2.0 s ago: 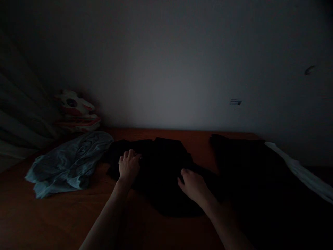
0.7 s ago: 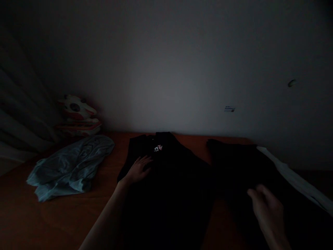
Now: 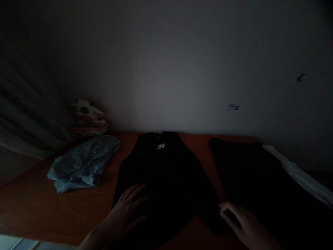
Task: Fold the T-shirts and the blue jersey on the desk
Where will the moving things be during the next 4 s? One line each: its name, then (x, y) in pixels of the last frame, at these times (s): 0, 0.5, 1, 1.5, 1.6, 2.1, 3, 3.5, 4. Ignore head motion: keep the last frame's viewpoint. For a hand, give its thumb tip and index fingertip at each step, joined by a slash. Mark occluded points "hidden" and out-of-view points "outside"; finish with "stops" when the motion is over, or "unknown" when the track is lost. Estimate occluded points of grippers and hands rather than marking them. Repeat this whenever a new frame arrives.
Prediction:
black T-shirt with chest logo: (164, 184) (169, 188) (170, 187) (168, 185) (169, 186) (169, 188) (170, 190) (171, 190) (168, 200)
left hand: (143, 218)/(150, 197) (142, 185)/(145, 180) (149, 159)/(148, 158) (126, 149)/(127, 147) (135, 157)/(135, 154) (133, 164)/(127, 162) (131, 169)/(127, 163) (109, 227)/(117, 217) (107, 191)/(110, 188)
right hand: (224, 213)/(221, 215) (221, 227)/(216, 221) (195, 172)/(194, 171) (224, 155)/(225, 155) (216, 162)/(218, 160) (206, 170)/(213, 176) (212, 170)/(215, 168) (248, 243)/(238, 229) unknown

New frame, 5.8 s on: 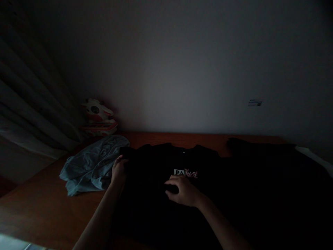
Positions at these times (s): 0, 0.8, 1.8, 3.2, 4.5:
left hand: (128, 159)/(128, 154) (152, 171)/(154, 168) (144, 183)/(148, 178) (151, 170)/(148, 179) (161, 162)/(163, 158)
right hand: (165, 196)/(165, 191) (174, 174)/(173, 164) (178, 174)/(175, 162) (162, 204)/(159, 189) (171, 181)/(169, 176)

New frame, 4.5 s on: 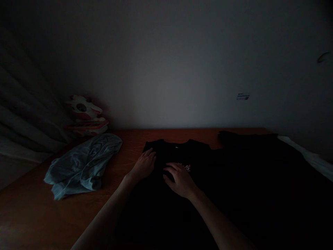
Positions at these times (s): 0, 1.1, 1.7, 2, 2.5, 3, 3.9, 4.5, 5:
left hand: (155, 158)/(156, 154) (166, 164)/(168, 160) (166, 166)/(170, 162) (166, 166)/(170, 162) (166, 165)/(170, 162) (167, 165)/(170, 162) (167, 164)/(170, 161) (190, 169)/(192, 164) (190, 166)/(194, 161)
right hand: (165, 175)/(163, 171) (176, 165)/(177, 170) (223, 157)/(232, 158) (232, 150)/(236, 150) (212, 157)/(215, 148) (233, 197)/(227, 196) (241, 194)/(224, 183) (233, 191)/(226, 182) (236, 191)/(223, 182)

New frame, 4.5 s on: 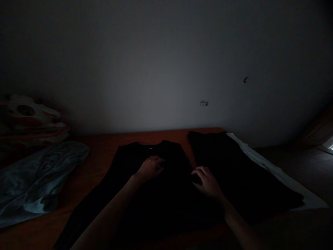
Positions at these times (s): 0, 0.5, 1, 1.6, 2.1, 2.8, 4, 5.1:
black T-shirt with chest logo: (152, 193) (152, 193) (152, 188) (152, 187) (153, 189) (152, 187) (150, 189) (149, 171)
left hand: (162, 168)/(164, 164) (162, 165)/(165, 161) (178, 147)/(177, 144) (184, 153)/(184, 151) (170, 156)/(168, 151) (185, 152)/(181, 146) (129, 184)/(126, 171) (124, 169)/(126, 170)
right hand: (196, 181)/(191, 175) (198, 180)/(189, 175) (200, 179)/(190, 170) (196, 179)/(190, 173) (195, 180)/(190, 173) (192, 177)/(192, 178) (178, 171)/(178, 167) (165, 167)/(168, 160)

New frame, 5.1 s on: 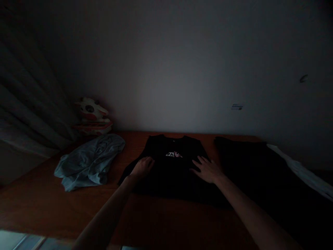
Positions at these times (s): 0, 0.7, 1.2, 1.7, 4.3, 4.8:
black T-shirt with chest logo: (174, 170) (174, 176) (173, 193) (175, 170) (173, 192) (176, 187)
left hand: (153, 163)/(154, 165) (128, 175)/(129, 174) (103, 189)/(96, 187) (126, 160)/(125, 161) (124, 152)/(122, 154) (147, 159)/(145, 154)
right hand: (190, 169)/(192, 163) (234, 197)/(227, 185) (260, 227)/(251, 212) (227, 174)/(228, 180) (223, 162)/(219, 162) (205, 167)/(211, 162)

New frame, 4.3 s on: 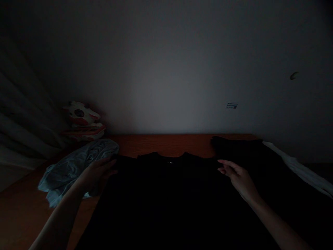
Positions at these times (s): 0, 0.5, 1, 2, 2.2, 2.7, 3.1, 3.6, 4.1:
black T-shirt with chest logo: (171, 201) (174, 193) (170, 190) (170, 190) (170, 190) (170, 190) (170, 190) (170, 190) (165, 203)
left hand: (117, 158)/(115, 161) (143, 163)/(142, 158) (139, 166)/(135, 159) (144, 165)/(144, 159) (147, 168)/(149, 161) (152, 174)/(157, 171) (165, 205)/(165, 187) (127, 228)/(137, 213) (125, 191)/(129, 185)
right hand: (222, 163)/(218, 163) (204, 169)/(209, 162) (199, 165)/(204, 158) (193, 164)/(196, 158) (196, 165)/(196, 160) (197, 167)/(194, 164) (179, 206)/(180, 188) (203, 219)/(205, 197) (203, 193)/(204, 197)

